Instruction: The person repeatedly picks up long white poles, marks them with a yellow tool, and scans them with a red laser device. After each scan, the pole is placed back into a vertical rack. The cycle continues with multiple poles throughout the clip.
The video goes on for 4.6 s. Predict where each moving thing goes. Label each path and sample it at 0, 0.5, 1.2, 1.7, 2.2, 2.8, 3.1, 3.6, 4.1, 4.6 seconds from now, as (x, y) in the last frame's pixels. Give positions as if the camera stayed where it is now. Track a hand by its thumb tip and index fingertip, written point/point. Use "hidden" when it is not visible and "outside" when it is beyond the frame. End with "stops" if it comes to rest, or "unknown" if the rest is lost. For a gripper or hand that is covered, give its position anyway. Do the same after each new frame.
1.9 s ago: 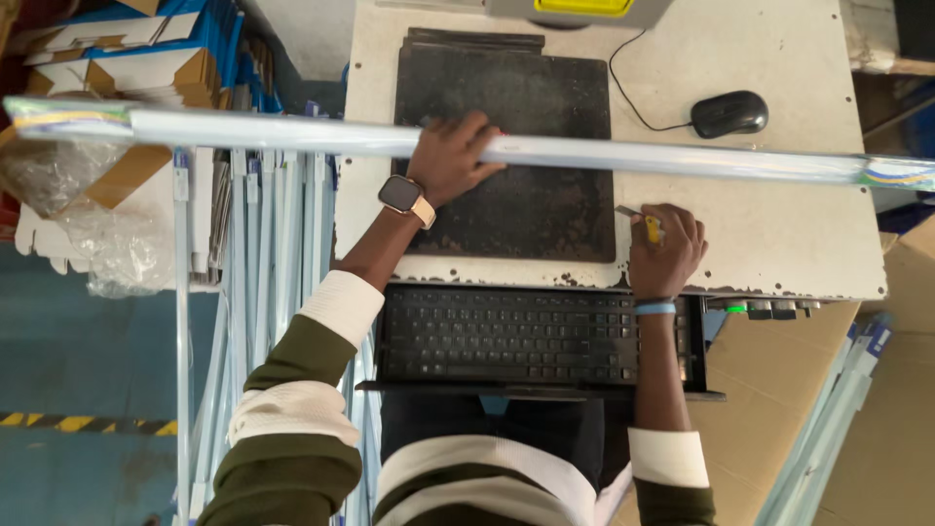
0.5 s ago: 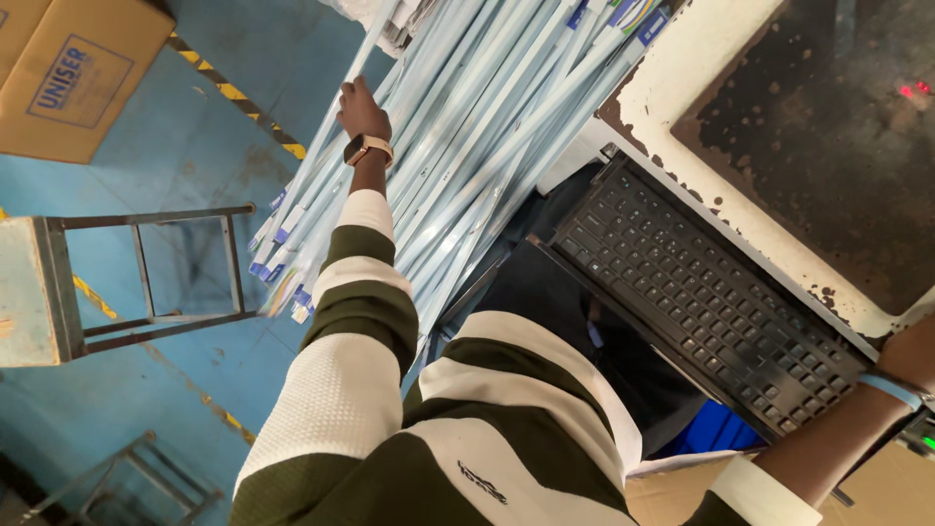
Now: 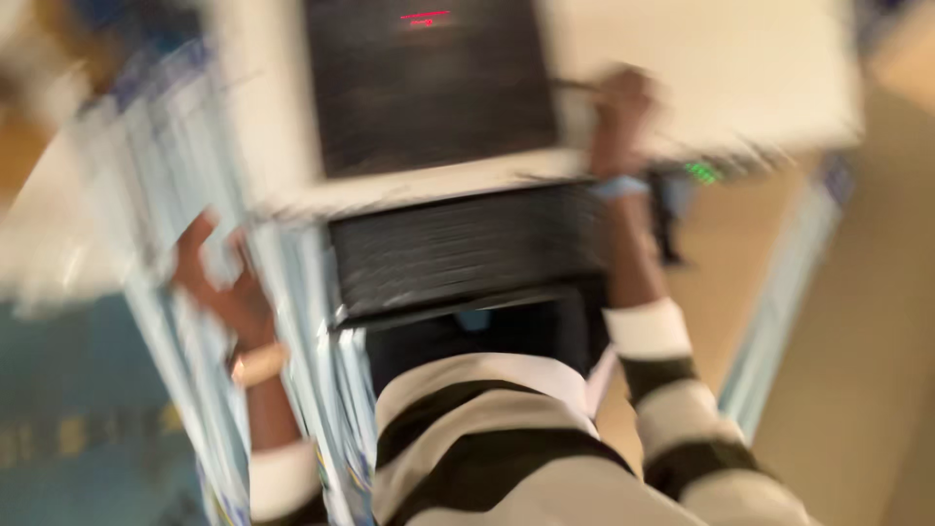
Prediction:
long white wrapped tube light: hidden hidden (650, 407) (714, 431) (807, 334) (836, 175) (556, 84) (418, 109) (434, 126) (445, 126)
yellow utility knife: hidden (735, 366) (730, 443) (726, 501) (768, 433) (884, 248) (697, 285) (637, 274) (506, 138) (504, 152)
left hand: (238, 224)/(211, 216) (453, 235)/(439, 216) (575, 306)/(580, 298) (647, 374)/(654, 349) (911, 341)/(914, 270) unknown
right hand: (598, 87)/(598, 78) (770, 358)/(775, 345) (625, 400)/(642, 409) (702, 479)/(690, 495) (764, 381)/(729, 346) (833, 250)/(823, 239) (680, 282)/(677, 263) (641, 241)/(657, 206) (488, 119)/(491, 120) (487, 131)/(494, 135)

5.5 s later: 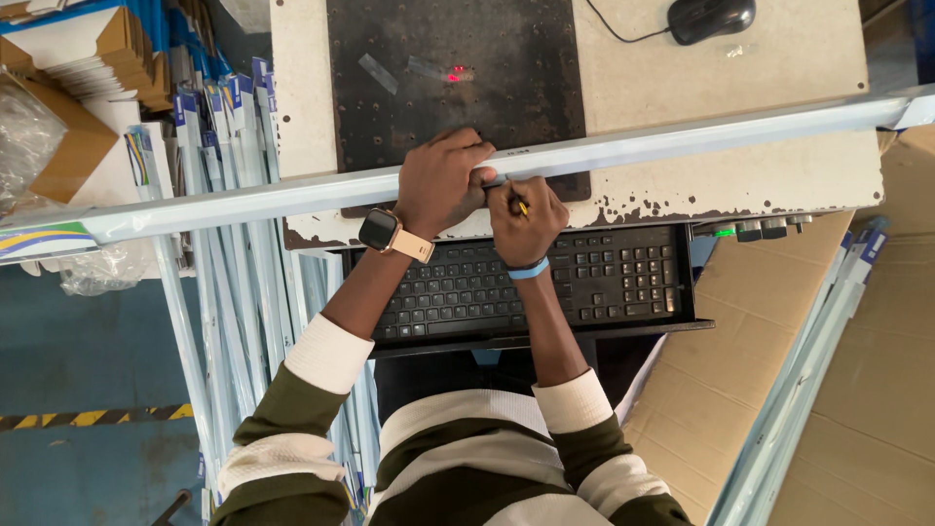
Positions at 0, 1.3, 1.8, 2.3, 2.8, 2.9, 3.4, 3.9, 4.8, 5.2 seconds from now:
yellow utility knife: (519, 203) (557, 190) (579, 188) hidden hidden hidden hidden hidden hidden hidden
left hand: (491, 173)/(491, 154) (483, 169)/(485, 154) (489, 166)/(490, 152) (492, 163)/(495, 147) (487, 162)/(495, 148) (485, 163)/(495, 148) (489, 164)/(494, 150) (477, 172)/(491, 146) (486, 166)/(492, 149) (509, 154)/(491, 156)
right hand: (505, 181)/(513, 194) (545, 167)/(551, 179) (568, 163)/(568, 166) (525, 161)/(523, 156) (544, 157)/(539, 151) (554, 153)/(551, 150) (553, 159)/(553, 157) (524, 173)/(520, 166) (532, 178)/(528, 167) (527, 181)/(523, 170)

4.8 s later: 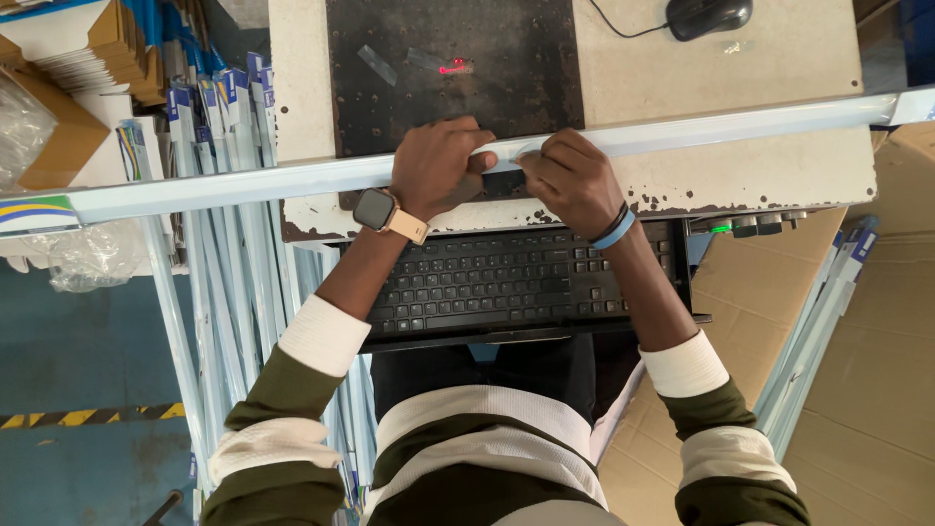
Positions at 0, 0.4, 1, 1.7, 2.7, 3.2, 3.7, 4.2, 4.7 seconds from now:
long white wrapped tube light: (475, 158) (477, 159) (475, 161) (480, 157) (478, 160) (477, 160) (479, 160) (471, 155) (444, 105)
yellow utility knife: hidden hidden hidden hidden (603, 125) (602, 129) (600, 136) (601, 133) (639, 87)
left hand: (485, 161)/(490, 145) (508, 149)/(490, 152) (506, 151)/(489, 148) (502, 151)/(485, 147) (521, 151)/(506, 151) (519, 147)/(504, 148) (502, 150)/(502, 149) (444, 108)/(448, 53) (455, 128)/(445, 97)
right hand: (530, 173)/(526, 163) (525, 177)/(522, 165) (535, 174)/(530, 163) (569, 157)/(567, 148) (575, 100)/(577, 97) (574, 108)/(575, 104) (573, 114)/(574, 110) (579, 109)/(578, 102) (531, 125)/(545, 81)

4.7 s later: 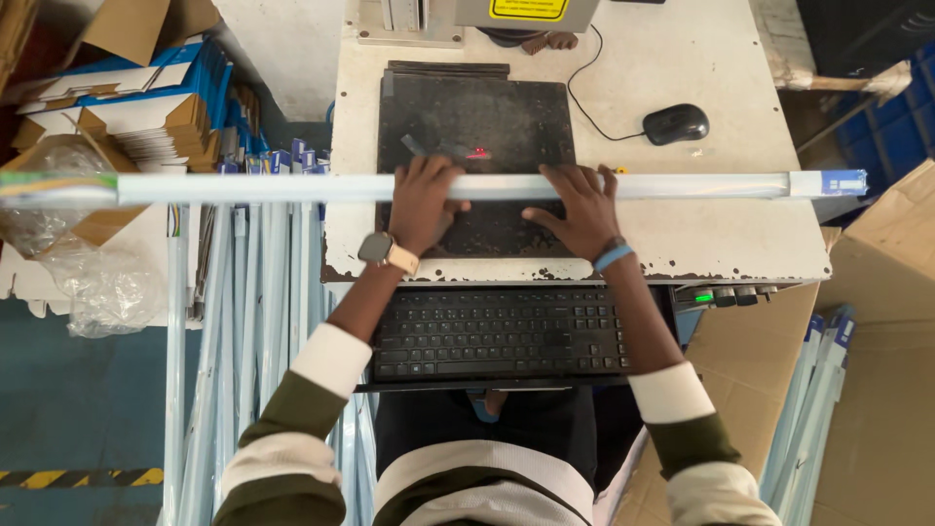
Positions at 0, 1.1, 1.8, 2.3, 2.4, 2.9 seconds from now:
long white wrapped tube light: (460, 187) (456, 157) stops
left hand: (469, 206)/(462, 180) (472, 176)/(463, 148) stops
right hand: (534, 207)/(547, 173) (517, 176)/(531, 145) (558, 321)/(565, 314) (557, 369)/(565, 358) (556, 368)/(566, 356) (561, 365)/(574, 345)

